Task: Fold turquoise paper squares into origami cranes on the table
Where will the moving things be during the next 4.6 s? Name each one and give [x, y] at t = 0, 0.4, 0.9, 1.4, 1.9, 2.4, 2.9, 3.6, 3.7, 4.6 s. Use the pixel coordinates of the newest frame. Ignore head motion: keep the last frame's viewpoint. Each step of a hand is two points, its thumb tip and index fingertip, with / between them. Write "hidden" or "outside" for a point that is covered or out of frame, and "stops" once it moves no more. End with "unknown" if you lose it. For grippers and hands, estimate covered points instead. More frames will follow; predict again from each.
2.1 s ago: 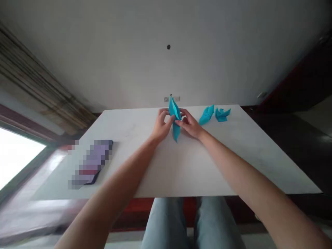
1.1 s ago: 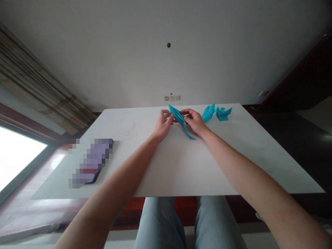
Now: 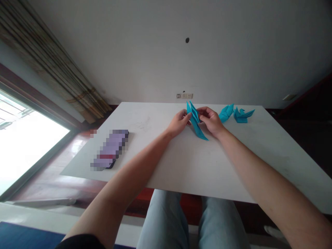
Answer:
creased turquoise origami paper: [195, 120] [196, 119] [193, 119] [193, 116] [191, 120] [194, 115] [193, 115] [194, 115] [194, 116] [204, 113]
left hand: [192, 113]/[190, 117] [193, 113]/[190, 118] [186, 108]/[185, 112] [189, 109]/[184, 109] [197, 115]/[190, 114] [195, 112]/[190, 114] [194, 114]/[187, 109] [195, 113]/[191, 111] [194, 113]/[192, 111] [200, 119]/[198, 119]
right hand: [196, 116]/[196, 111] [196, 114]/[196, 110] [206, 106]/[200, 117] [192, 117]/[197, 111] [193, 116]/[195, 118] [194, 115]/[196, 109] [192, 116]/[197, 115] [195, 115]/[198, 111] [194, 116]/[198, 112] [203, 108]/[208, 108]

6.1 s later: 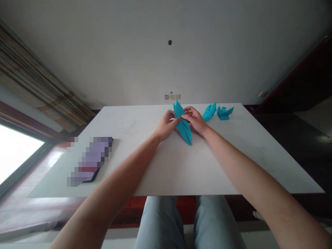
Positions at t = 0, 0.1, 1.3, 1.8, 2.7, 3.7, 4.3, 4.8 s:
creased turquoise origami paper: [183, 124] [182, 124] [175, 124] [176, 124] [177, 123] [177, 117] [176, 116] [177, 121]
left hand: [180, 117]/[176, 117] [180, 117]/[176, 117] [181, 113]/[182, 118] [179, 110]/[181, 116] [177, 111]/[181, 111] [175, 111]/[172, 113] [174, 108]/[173, 112] [174, 112]/[174, 117]
right hand: [181, 116]/[183, 112] [181, 117]/[183, 111] [174, 125]/[178, 117] [175, 121]/[176, 118] [175, 124]/[177, 116] [178, 117]/[182, 110] [185, 107]/[181, 110] [180, 117]/[180, 105]

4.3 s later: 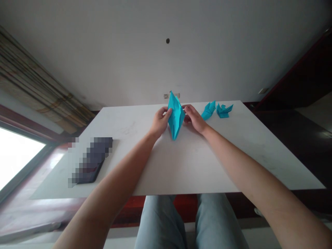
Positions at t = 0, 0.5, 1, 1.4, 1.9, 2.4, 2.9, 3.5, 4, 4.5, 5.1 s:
creased turquoise origami paper: [175, 116] [177, 120] [175, 116] [174, 114] [171, 112] [172, 108] [177, 105] [176, 106] [174, 108] [174, 108] [173, 114]
left hand: [174, 107]/[173, 111] [173, 112]/[174, 116] [174, 107]/[172, 113] [170, 104]/[170, 110] [168, 106]/[168, 110] [160, 100]/[169, 107] [171, 110]/[166, 110] [174, 113]/[169, 111] [170, 111]/[167, 111] [167, 110]/[165, 111] [171, 111]/[165, 106]
right hand: [184, 106]/[181, 109] [179, 116]/[180, 104] [178, 112]/[178, 118] [181, 110]/[182, 118] [173, 124]/[177, 113] [179, 110]/[182, 116] [179, 112]/[186, 112] [178, 115]/[184, 112] [177, 118]/[182, 114] [180, 113]/[185, 112] [178, 117]/[182, 117]

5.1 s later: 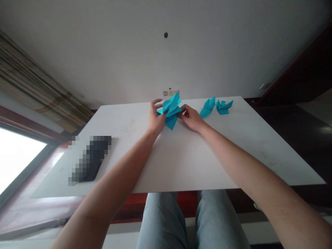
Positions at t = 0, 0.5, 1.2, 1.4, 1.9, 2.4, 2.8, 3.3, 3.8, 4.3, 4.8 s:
creased turquoise origami paper: [171, 111] [172, 113] [175, 109] [175, 106] [177, 103] [173, 100] [167, 101] [171, 101] [170, 109] [166, 124] [160, 123]
left hand: [169, 108]/[163, 103] [169, 114]/[168, 101] [171, 110]/[172, 107] [172, 110]/[172, 108] [170, 108]/[169, 107] [159, 98]/[163, 103] [150, 100]/[154, 102] [156, 100]/[157, 100] [147, 105]/[149, 110] [168, 116]/[170, 113] [171, 118]/[161, 110]
right hand: [177, 114]/[181, 114] [173, 117]/[175, 99] [175, 114]/[180, 96] [175, 114]/[185, 89] [185, 103]/[188, 97] [185, 103]/[187, 103] [181, 108]/[185, 105] [188, 101]/[191, 100] [183, 104]/[190, 96] [180, 115]/[175, 103] [173, 124]/[169, 119]

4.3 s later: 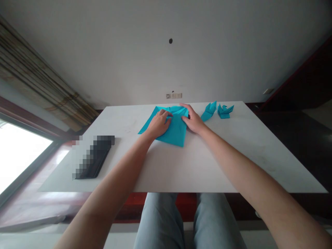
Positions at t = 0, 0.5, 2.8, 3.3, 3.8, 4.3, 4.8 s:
creased turquoise origami paper: [168, 126] [162, 125] [134, 119] stops
turquoise origami crane: [210, 111] [210, 111] [210, 111] [210, 111] [206, 110] [187, 112] [184, 109]
left hand: [170, 119]/[172, 116] [173, 121]/[164, 112] unknown
right hand: [181, 118]/[177, 107] [175, 127]/[171, 122] [203, 125]/[207, 116] [199, 123]/[203, 113] [198, 122]/[202, 112] [185, 117]/[185, 114] [183, 113]/[185, 112]

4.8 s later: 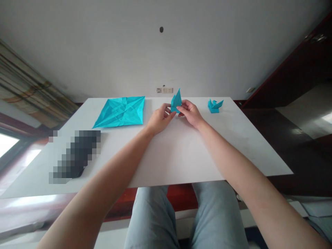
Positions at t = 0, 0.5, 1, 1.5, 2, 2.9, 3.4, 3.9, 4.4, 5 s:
turquoise origami crane: [176, 102] [176, 104] [176, 106] [176, 103] [174, 106] [174, 106] [173, 104] [172, 107] [173, 109] [173, 111]
left hand: [174, 113]/[173, 108] [173, 114]/[172, 108] [173, 114]/[172, 109] [173, 113]/[173, 107] [170, 113]/[171, 107] [172, 113]/[168, 104] [171, 111]/[173, 103] [173, 107]/[168, 97] [173, 105]/[172, 102] [171, 109]/[169, 107]
right hand: [175, 106]/[177, 105] [175, 106]/[179, 103] [174, 108]/[180, 104] [175, 106]/[179, 104] [173, 111]/[175, 106] [171, 113]/[174, 108] [171, 112]/[174, 111] [173, 108]/[175, 104] [174, 109]/[179, 107] [173, 110]/[177, 106]

